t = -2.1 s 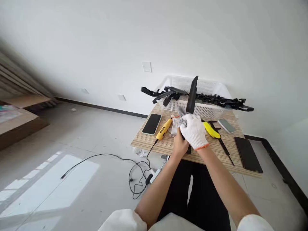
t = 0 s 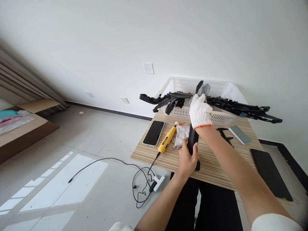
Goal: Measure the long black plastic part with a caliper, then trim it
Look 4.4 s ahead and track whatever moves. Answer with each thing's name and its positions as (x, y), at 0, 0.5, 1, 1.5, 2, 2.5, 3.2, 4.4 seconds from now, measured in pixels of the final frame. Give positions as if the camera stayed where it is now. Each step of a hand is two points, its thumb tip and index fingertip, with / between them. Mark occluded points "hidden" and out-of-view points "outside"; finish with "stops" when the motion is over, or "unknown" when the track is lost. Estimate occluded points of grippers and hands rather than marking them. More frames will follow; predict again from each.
long black plastic part: (194, 130) (196, 116) (195, 102) (194, 122) (191, 122) (199, 103) (195, 120) (201, 123)
grey cloth: (203, 92) (201, 132) (194, 111) (199, 83) (194, 79) (192, 107) (220, 137) (220, 160)
right hand: (196, 104)/(194, 96) (186, 139)/(190, 132) (190, 126)/(187, 113) (193, 98)/(194, 87) (183, 87)/(186, 82) (187, 126)/(187, 112) (230, 130)/(220, 122) (208, 139)/(209, 142)

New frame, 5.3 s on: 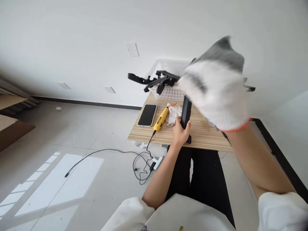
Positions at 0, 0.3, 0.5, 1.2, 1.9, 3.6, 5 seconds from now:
long black plastic part: (186, 109) (186, 98) (187, 91) (186, 105) (186, 100) (236, 62) (201, 103)
grey cloth: (189, 113) (183, 109) (188, 108) (198, 76) (188, 56) (217, 119) (217, 119)
black caliper: (221, 128) (221, 128) (221, 128) (221, 128) (221, 128) (221, 128) (216, 122)

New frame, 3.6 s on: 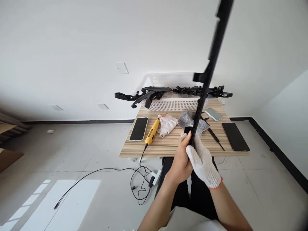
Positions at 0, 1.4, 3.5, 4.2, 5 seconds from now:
long black plastic part: (208, 77) (188, 113) (179, 117) stops
black caliper: (212, 133) (207, 128) (183, 108) hidden (177, 102)
left hand: (198, 153)/(192, 134) (187, 139)/(188, 138) (187, 139)/(186, 129) (188, 139)/(187, 128) (191, 145)/(185, 125)
right hand: (187, 146)/(185, 128) (205, 134)/(211, 134) (183, 114)/(187, 117) unknown

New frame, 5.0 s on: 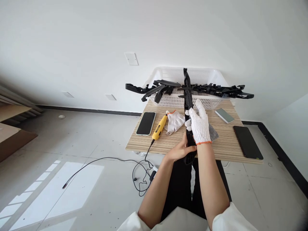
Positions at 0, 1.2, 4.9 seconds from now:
long black plastic part: (188, 116) (190, 106) (157, 88)
black caliper: (189, 99) (195, 130) (215, 141)
left hand: (201, 146)/(195, 125) (190, 135)/(192, 129) (155, 87)/(150, 89)
right hand: (189, 109)/(191, 103) (195, 142)/(200, 134) (162, 77)/(164, 79)

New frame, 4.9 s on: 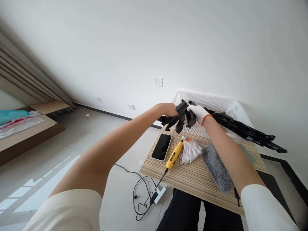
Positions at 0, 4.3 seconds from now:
long black plastic part: (178, 114) (178, 126)
left hand: (177, 116)/(172, 115) (223, 209)/(226, 191)
right hand: (184, 104)/(185, 105) (245, 133)/(250, 131)

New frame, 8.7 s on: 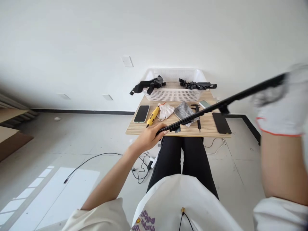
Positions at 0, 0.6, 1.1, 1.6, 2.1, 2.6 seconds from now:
long black plastic part: (219, 105) (167, 112) (176, 133) (179, 130) (176, 129) (175, 130)
black caliper: (198, 119) (198, 119) (198, 119) (199, 119) (201, 113) (195, 99)
left hand: (166, 131)/(167, 131) (162, 137)/(168, 142) (179, 143)/(184, 148) (185, 139)/(183, 141) (179, 143)/(179, 144) (176, 149)/(175, 151)
right hand: (258, 69)/(246, 76) (176, 116)/(177, 120) (177, 133)/(184, 138) (196, 115)/(200, 115) (199, 114)/(202, 114) (197, 104)/(200, 103)

